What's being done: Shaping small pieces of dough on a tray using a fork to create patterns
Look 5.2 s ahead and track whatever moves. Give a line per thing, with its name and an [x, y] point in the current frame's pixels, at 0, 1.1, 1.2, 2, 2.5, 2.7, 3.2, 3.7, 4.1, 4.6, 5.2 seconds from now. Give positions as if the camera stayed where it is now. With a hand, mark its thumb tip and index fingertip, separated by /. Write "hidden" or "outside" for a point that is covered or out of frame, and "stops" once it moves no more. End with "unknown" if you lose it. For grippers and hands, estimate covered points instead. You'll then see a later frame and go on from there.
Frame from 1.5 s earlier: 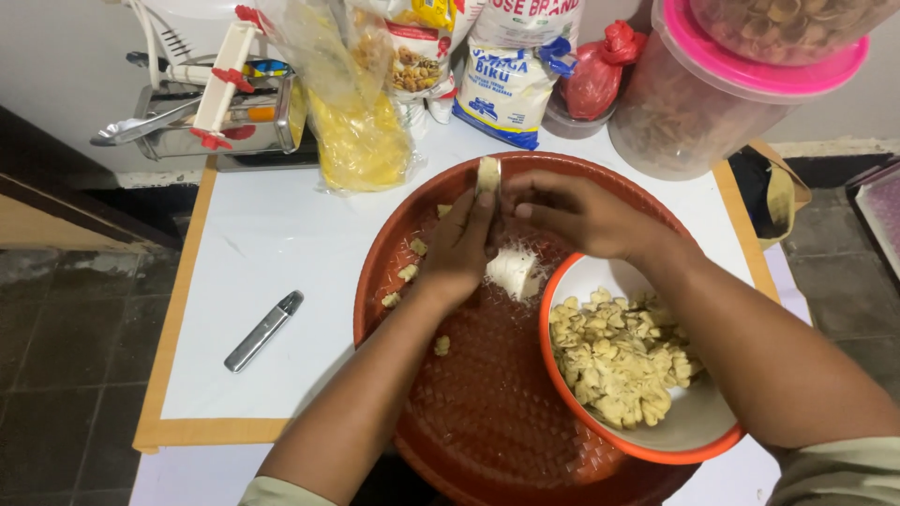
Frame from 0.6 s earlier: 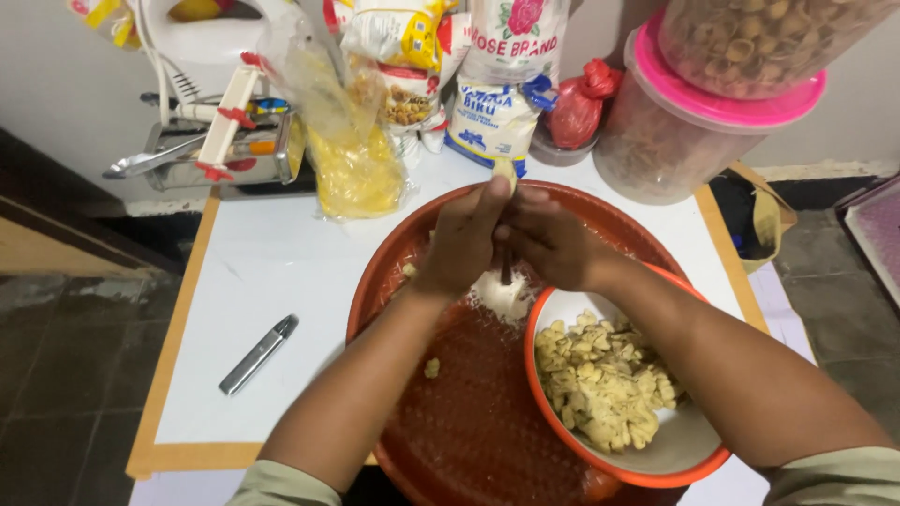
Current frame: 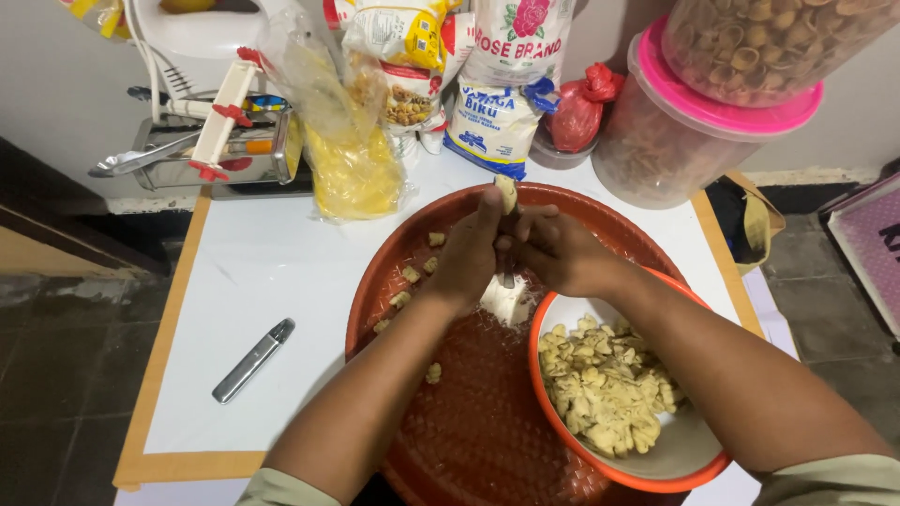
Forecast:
metal fork: [508, 245] [505, 244] [507, 243] [500, 263] [498, 270] [500, 258] [500, 255] [495, 262] [498, 266] [498, 250] [503, 243]
small dough piece: [505, 193] [494, 196] [495, 195] [474, 203] [488, 210] [490, 214] [493, 205] [483, 211] [491, 207] [492, 203] [505, 202]
left hand: [494, 180]/[533, 235] [472, 175]/[535, 234] [472, 179]/[538, 232] [494, 191]/[506, 249] [485, 188]/[507, 255] [463, 188]/[516, 252] [477, 188]/[514, 249] [508, 210]/[509, 253] [489, 192]/[506, 250] [466, 190]/[518, 241] [493, 192]/[519, 247]
right hand: [506, 255]/[511, 245] [512, 253]/[521, 264] [511, 256]/[522, 261] [501, 260]/[512, 267] [500, 267]/[507, 280] stops

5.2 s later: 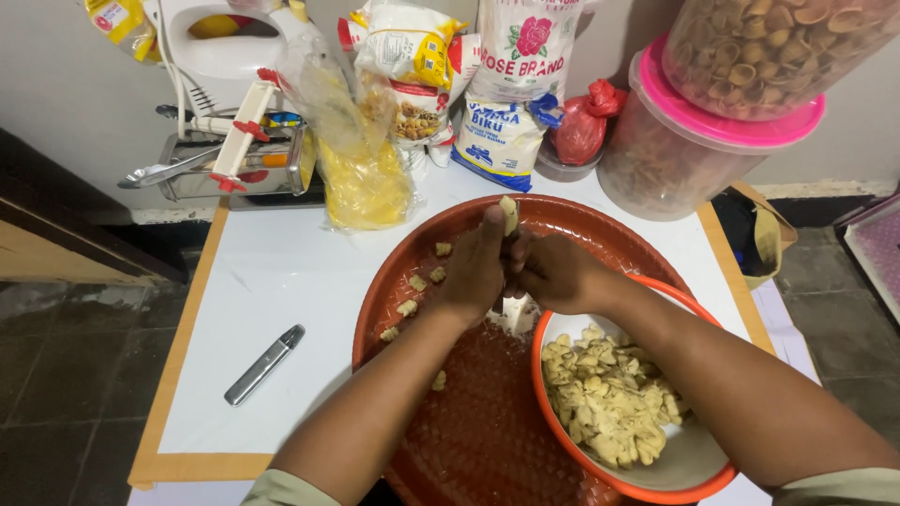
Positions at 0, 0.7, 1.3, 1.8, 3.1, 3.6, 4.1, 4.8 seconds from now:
metal fork: [506, 253] [504, 261] hidden hidden [526, 237] [522, 237] [518, 244] hidden
small dough piece: [508, 214] [498, 210] hidden hidden [533, 197] [529, 195] [523, 204] [518, 218]
left hand: [495, 204]/[521, 257] [504, 201]/[513, 230] [519, 225]/[501, 178] [512, 220]/[507, 169] [537, 217]/[527, 216] [530, 205]/[536, 192] [522, 199]/[537, 222] [516, 197]/[522, 253]
right hand: [511, 273]/[513, 293] [507, 265]/[516, 284] [508, 279]/[522, 279] [503, 270]/[515, 273] [518, 254]/[526, 272] [517, 255]/[527, 272] [513, 266]/[524, 280] [508, 266]/[520, 280]

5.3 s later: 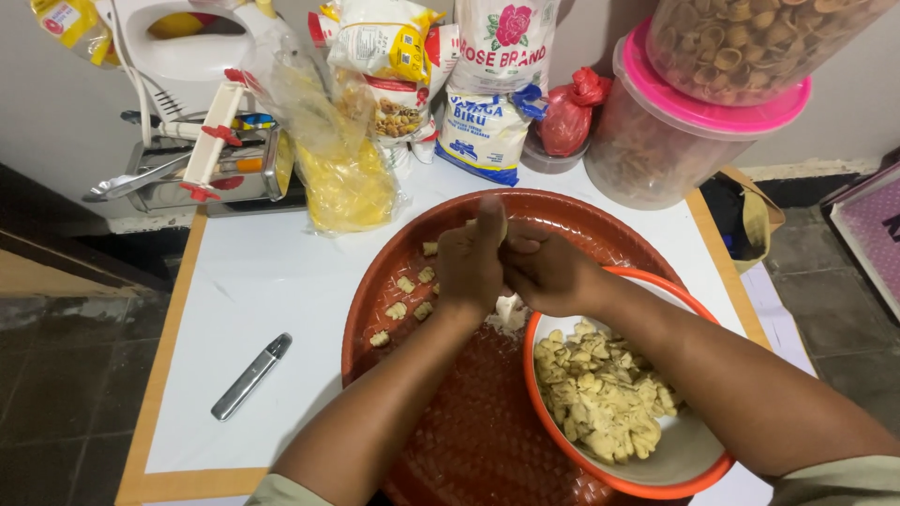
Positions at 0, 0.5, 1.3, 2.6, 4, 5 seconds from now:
metal fork: hidden [506, 246] [503, 239] [500, 240] [496, 267] [493, 279]
small dough piece: [502, 225] [508, 204] [504, 196] [497, 198] [502, 209] hidden
left hand: [493, 195]/[507, 251] [486, 196]/[532, 241] [521, 205]/[541, 227] [513, 200]/[533, 230] [502, 191]/[531, 240] [499, 193]/[515, 259]
right hand: [497, 271]/[508, 276] [492, 251]/[501, 262] [498, 254]/[516, 263] [500, 261]/[506, 265] [491, 260]/[500, 268] [486, 271]/[503, 283]

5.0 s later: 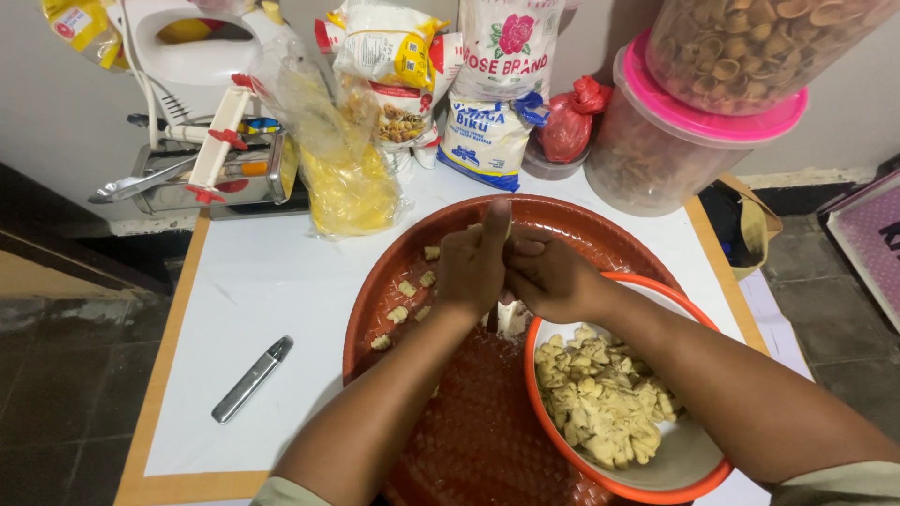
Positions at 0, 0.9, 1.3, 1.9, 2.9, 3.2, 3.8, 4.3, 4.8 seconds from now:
metal fork: [496, 281] [508, 255] [499, 247] [485, 209] [492, 203] [492, 206] [490, 207] [489, 209] [491, 216]
small dough piece: hidden [516, 197] [494, 180] [485, 168] [494, 173] stops
left hand: [503, 196]/[517, 262] [512, 205]/[531, 233] [517, 204]/[530, 219] [481, 214]/[502, 209] [485, 222]/[503, 223] [486, 225]/[503, 226] stops
right hand: [489, 273]/[506, 286] [511, 249]/[512, 273] [499, 253]/[501, 269] [524, 204]/[521, 169] [536, 206]/[484, 214] [534, 209]/[490, 214] [530, 207]/[487, 212] [522, 199]/[485, 208] [518, 201]/[485, 191]

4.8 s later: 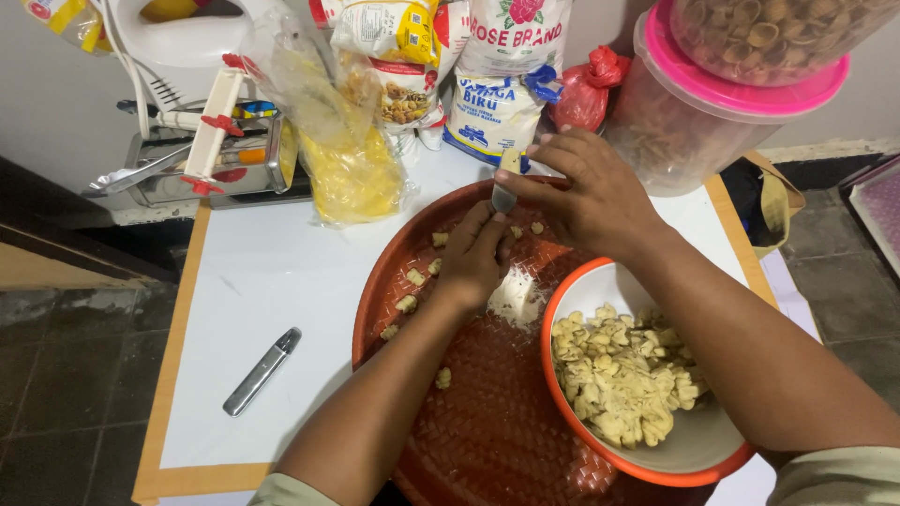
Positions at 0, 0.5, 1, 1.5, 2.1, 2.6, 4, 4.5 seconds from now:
small dough piece: [509, 163] [504, 165] [512, 166] [517, 162] [512, 166] [519, 160] [521, 164] [534, 181]
left hand: [496, 216]/[514, 218] [495, 214]/[511, 219] [498, 217]/[514, 222] [502, 220]/[518, 225] [499, 220]/[516, 226] [503, 218]/[520, 225] [503, 221]/[520, 225] [514, 230]/[522, 233]
right hand: [531, 187]/[496, 177] [526, 193]/[494, 199] [534, 185]/[496, 185] [559, 182]/[512, 172] [544, 182]/[504, 190] [546, 181]/[511, 175] [552, 187]/[525, 162] [532, 190]/[538, 168]

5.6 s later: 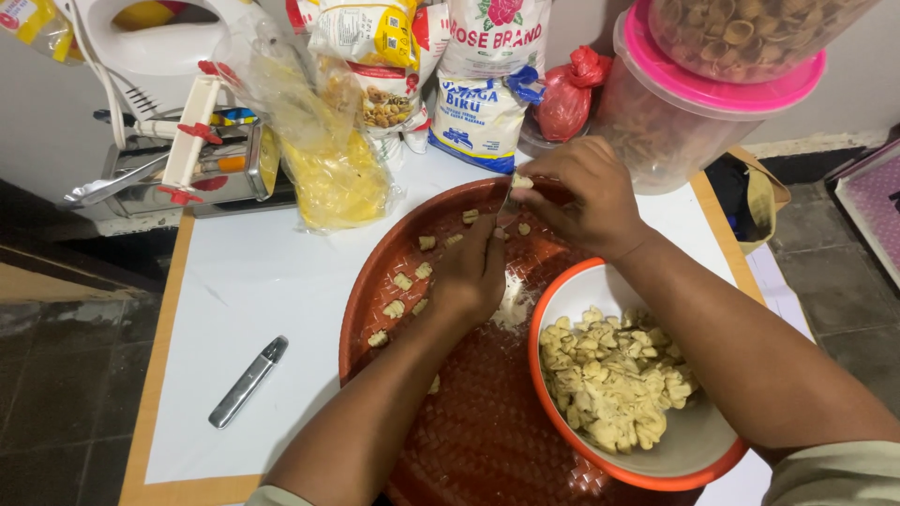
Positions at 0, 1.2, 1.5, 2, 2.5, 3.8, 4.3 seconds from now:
right hand: [514, 189]/[521, 169] [516, 185]/[528, 175] [520, 179]/[530, 171] [530, 176]/[536, 163] [518, 182]/[524, 171] stops

